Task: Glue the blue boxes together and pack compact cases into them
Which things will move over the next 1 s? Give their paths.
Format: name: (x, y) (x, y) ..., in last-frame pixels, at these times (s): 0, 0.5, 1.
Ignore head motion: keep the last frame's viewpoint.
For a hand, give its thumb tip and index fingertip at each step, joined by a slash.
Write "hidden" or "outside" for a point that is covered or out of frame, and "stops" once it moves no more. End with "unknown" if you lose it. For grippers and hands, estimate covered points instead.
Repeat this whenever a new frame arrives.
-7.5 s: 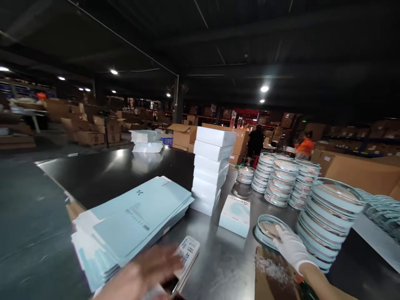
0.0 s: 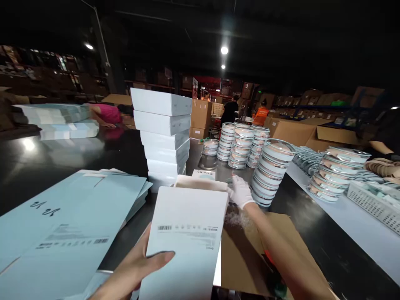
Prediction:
oval blue-rimmed compact case: hidden (263, 171) (220, 187)
light blue folding box: (186, 238) (206, 225) (209, 239)
left hand: (173, 246)/(178, 221) (185, 251)/(192, 212) (187, 270)/(194, 224)
right hand: (224, 184)/(228, 177) (266, 166)/(261, 161) (243, 172)/(231, 168)

